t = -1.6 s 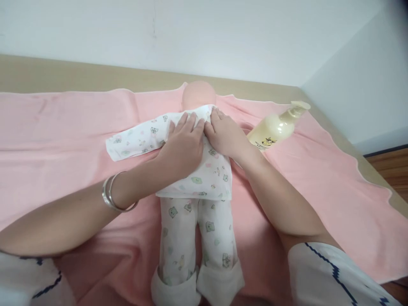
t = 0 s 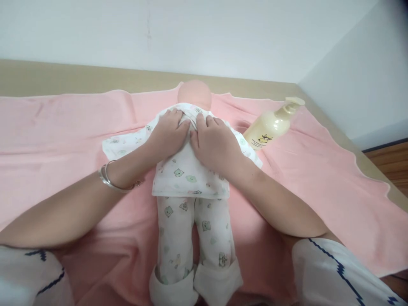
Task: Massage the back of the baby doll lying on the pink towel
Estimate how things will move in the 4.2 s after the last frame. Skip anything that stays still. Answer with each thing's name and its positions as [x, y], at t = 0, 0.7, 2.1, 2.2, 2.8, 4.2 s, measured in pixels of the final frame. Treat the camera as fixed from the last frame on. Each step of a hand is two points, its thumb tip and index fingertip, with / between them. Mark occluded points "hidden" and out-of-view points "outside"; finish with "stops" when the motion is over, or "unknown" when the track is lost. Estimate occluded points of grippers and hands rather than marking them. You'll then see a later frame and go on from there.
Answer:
left hand: [186, 121]/[187, 129] [186, 121]/[189, 118] [185, 126]/[188, 136] [183, 122]/[182, 132] [185, 132]/[184, 138] [187, 123]/[194, 126]

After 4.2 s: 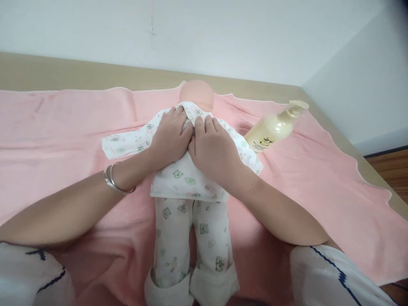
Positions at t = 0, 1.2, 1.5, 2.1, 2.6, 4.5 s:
left hand: [188, 124]/[194, 127] [191, 133]/[194, 132] [184, 128]/[186, 139] [187, 121]/[192, 127] [191, 134]/[195, 121] [186, 136]/[188, 142]
right hand: [193, 136]/[199, 117] [201, 124]/[199, 117] [195, 137]/[197, 121] [197, 131]/[196, 118] [198, 128]/[200, 112] [197, 125]/[200, 110]

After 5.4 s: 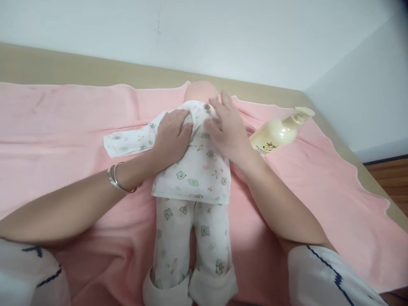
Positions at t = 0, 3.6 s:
left hand: [189, 121]/[192, 115] [206, 44]/[257, 60]

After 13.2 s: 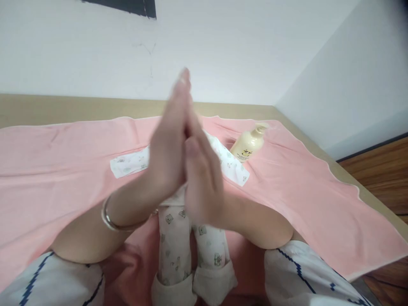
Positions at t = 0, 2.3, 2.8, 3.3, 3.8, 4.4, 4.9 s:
baby doll in white patterned pajamas: [186, 207] [186, 207] [186, 207] [186, 207] [186, 207] [187, 191] [187, 192]
left hand: [178, 78]/[200, 70] [234, 154]/[243, 158] [232, 127]/[228, 160] [137, 30]/[196, 98] unknown
right hand: [180, 136]/[166, 85] [235, 104]/[218, 91] [227, 97]/[207, 92] unknown

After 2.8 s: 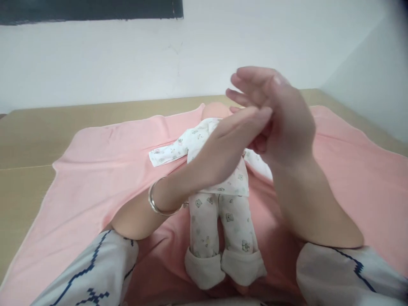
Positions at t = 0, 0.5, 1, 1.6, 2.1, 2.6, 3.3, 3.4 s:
baby doll in white patterned pajamas: [219, 185] [219, 185] [219, 185] [214, 179] [212, 180] [212, 181] [214, 179] [215, 179]
left hand: [266, 109]/[260, 142] [179, 28]/[230, 82] unknown

